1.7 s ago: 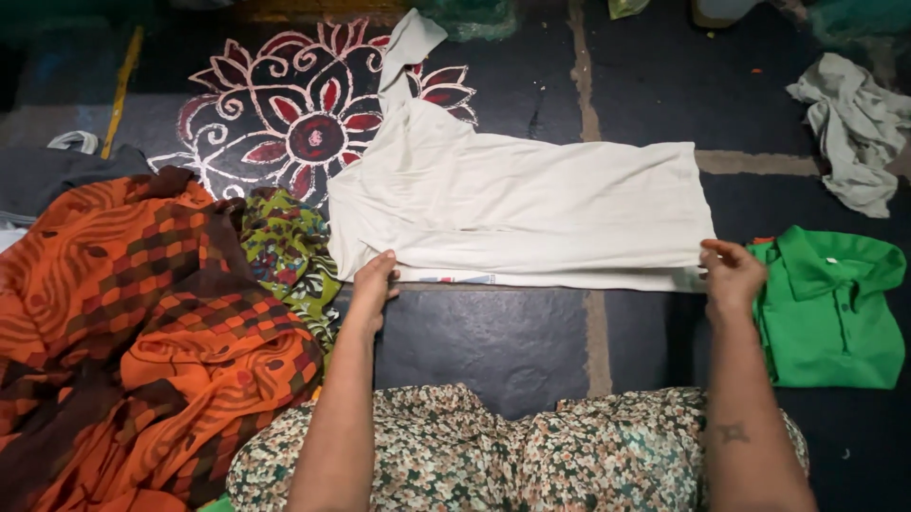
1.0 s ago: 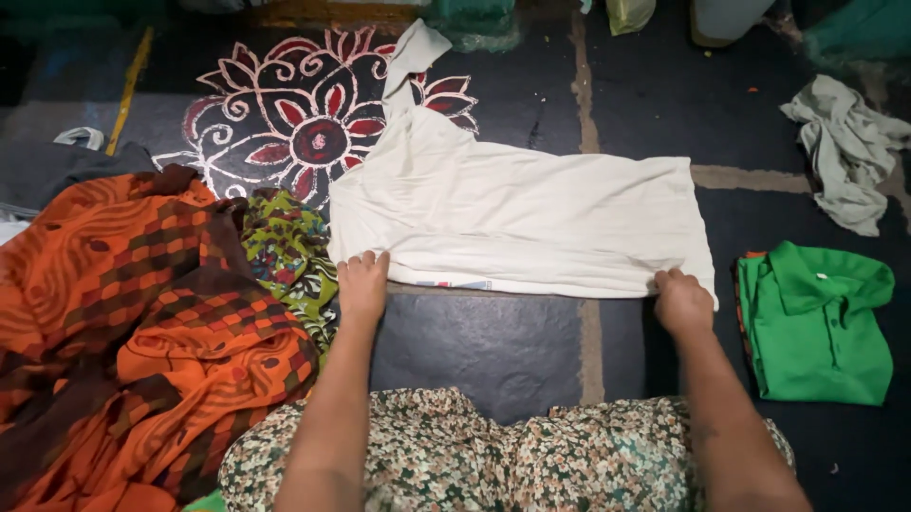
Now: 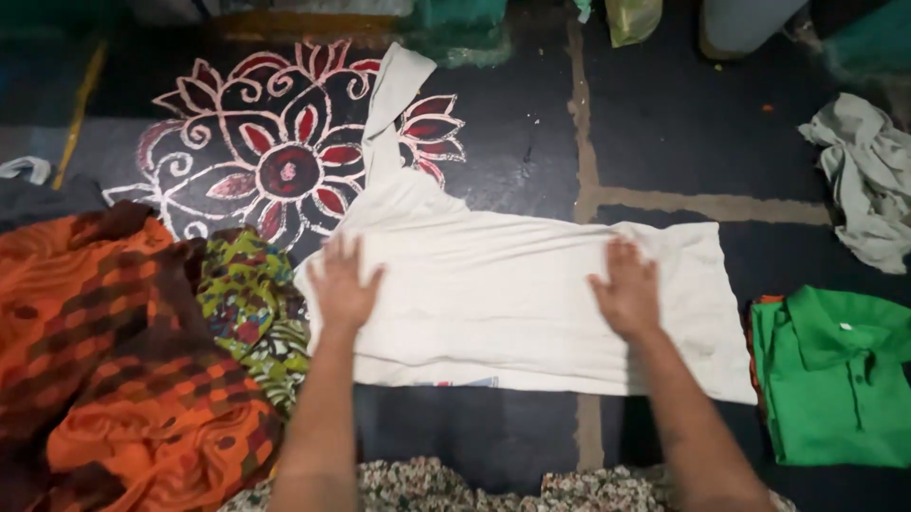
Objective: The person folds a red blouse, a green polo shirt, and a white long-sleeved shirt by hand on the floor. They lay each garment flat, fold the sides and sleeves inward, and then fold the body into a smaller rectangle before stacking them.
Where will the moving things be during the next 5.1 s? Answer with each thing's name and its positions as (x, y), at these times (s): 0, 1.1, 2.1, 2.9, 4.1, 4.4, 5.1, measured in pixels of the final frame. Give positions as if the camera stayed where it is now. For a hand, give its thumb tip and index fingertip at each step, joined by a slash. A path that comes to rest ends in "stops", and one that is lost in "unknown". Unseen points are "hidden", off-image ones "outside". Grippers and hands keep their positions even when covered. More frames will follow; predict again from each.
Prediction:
white long-sleeved shirt: (512, 299) (514, 299) (502, 291) (507, 322) (493, 321) (511, 323) (515, 322)
left hand: (391, 272)/(367, 238) (442, 208)/(440, 195) (392, 171)/(366, 139) (366, 389)/(375, 368) (433, 292)/(426, 265) (445, 289)/(416, 257) (438, 289)/(405, 257)
right hand: (590, 278)/(613, 239) (702, 244)/(726, 221) (673, 242)/(673, 223) (691, 342)/(688, 329) (494, 321)/(502, 286) (596, 306)/(631, 278) (731, 297)/(746, 301)

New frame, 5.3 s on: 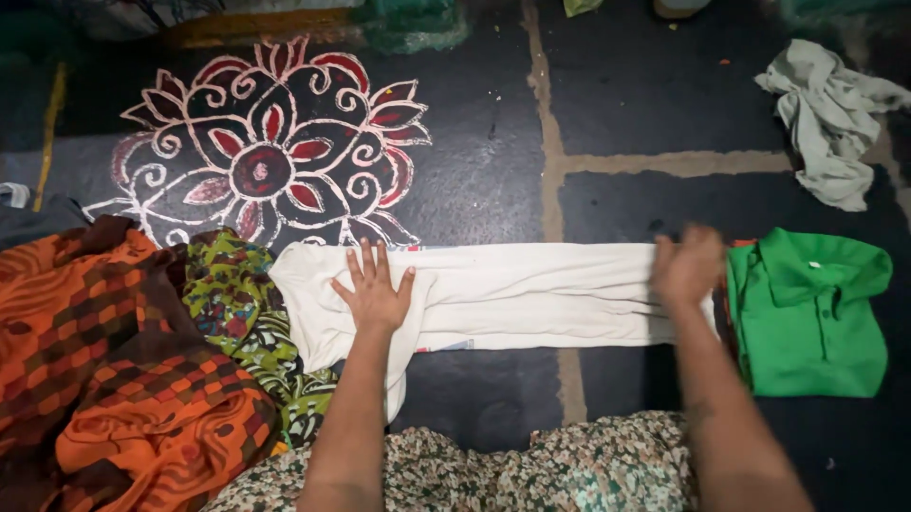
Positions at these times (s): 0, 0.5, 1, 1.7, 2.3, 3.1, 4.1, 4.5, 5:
white long-sleeved shirt: (491, 296) (495, 298) (474, 307) (471, 296) (473, 309) (485, 311) (497, 297) stops
left hand: (413, 271)/(378, 243) (401, 279)/(385, 257) (429, 312)/(436, 300) (332, 304)/(333, 291) (368, 316)/(377, 289) (380, 334)/(388, 322) (397, 289)/(387, 275) (494, 341)/(482, 298) (496, 344)/(482, 298)
right hand: (660, 245)/(688, 230) (557, 272)/(584, 243) (452, 341)/(452, 278) (512, 375)/(509, 366) outside (727, 426)/(739, 398) (674, 277)/(695, 263) (526, 324)/(543, 279) (647, 286)/(716, 277)

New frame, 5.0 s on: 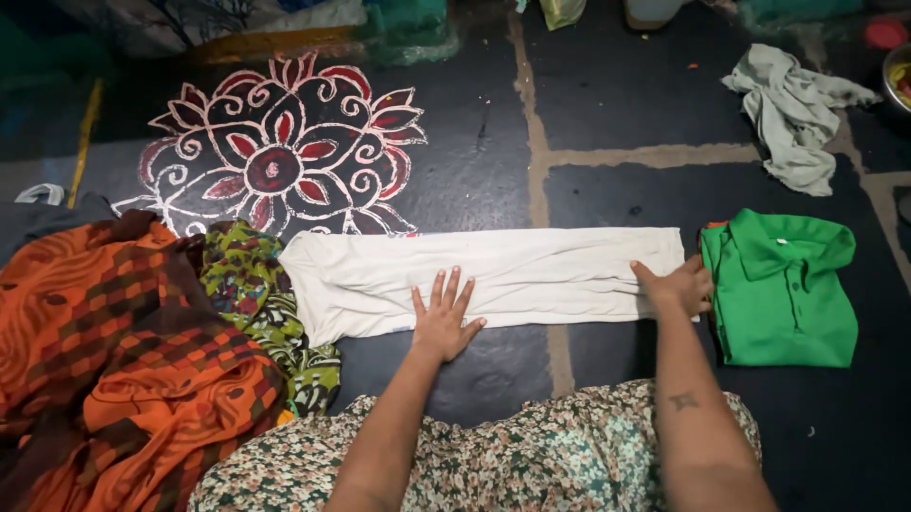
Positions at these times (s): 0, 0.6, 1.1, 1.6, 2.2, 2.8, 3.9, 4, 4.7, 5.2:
white long-sleeved shirt: (484, 277) (467, 278) (401, 282) (416, 283) (480, 263) (417, 273) (413, 282) (413, 279) (416, 278) (424, 208)
left hand: (484, 321)/(471, 278) (463, 288)/(457, 270) (454, 289)/(441, 258) (478, 298)/(465, 262) (460, 307)/(446, 260) (374, 288)/(360, 263) (388, 293)/(379, 265) (412, 291)/(402, 262) (413, 293)/(397, 263) (412, 294)/(386, 263)
right hand: (630, 266)/(697, 256) (554, 239)/(564, 220) (486, 268)/(491, 250) (503, 269)/(531, 236) (587, 236)/(603, 236) (446, 242)/(453, 236) (422, 288)/(436, 248) (419, 290)/(429, 251) (453, 273)/(472, 250) (452, 234)/(461, 209)

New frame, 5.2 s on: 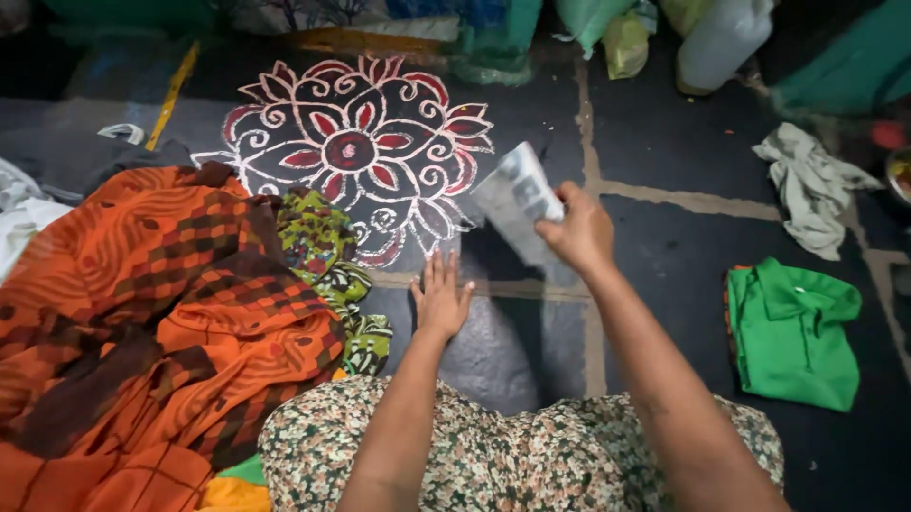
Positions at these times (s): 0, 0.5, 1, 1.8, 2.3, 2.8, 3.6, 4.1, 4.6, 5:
white long-sleeved shirt: (517, 203) (533, 273) (536, 283) (528, 284) (543, 301) (634, 284) (856, 340) (836, 342) (823, 337) (836, 340)
left hand: (472, 286)/(452, 252) (492, 304)/(485, 268) (523, 328)/(506, 289) (494, 282)/(456, 256) (524, 306)/(519, 293) (639, 284)/(644, 263) (805, 364)/(794, 295) (637, 336)/(620, 284) (585, 324)/(561, 284) (579, 328)/(554, 289)
right hand: (538, 231)/(551, 209) (515, 323)/(522, 305) (512, 291)/(511, 254) (550, 311)/(576, 294) (559, 313)/(556, 304) (663, 300)/(615, 294) (878, 354)/(910, 344) (766, 343)/(835, 332) (828, 339)/(830, 331) (785, 343)/(813, 337)

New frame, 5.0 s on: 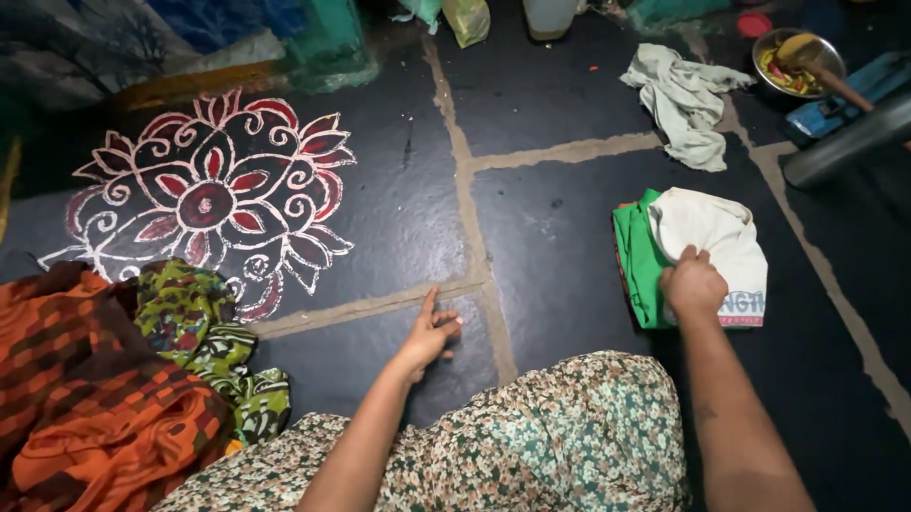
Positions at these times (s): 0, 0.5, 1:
white long-sleeved shirt: (709, 253) (708, 253) (747, 224)
right hand: (667, 270)/(690, 256) (659, 271)/(686, 262) (754, 240)/(767, 246)

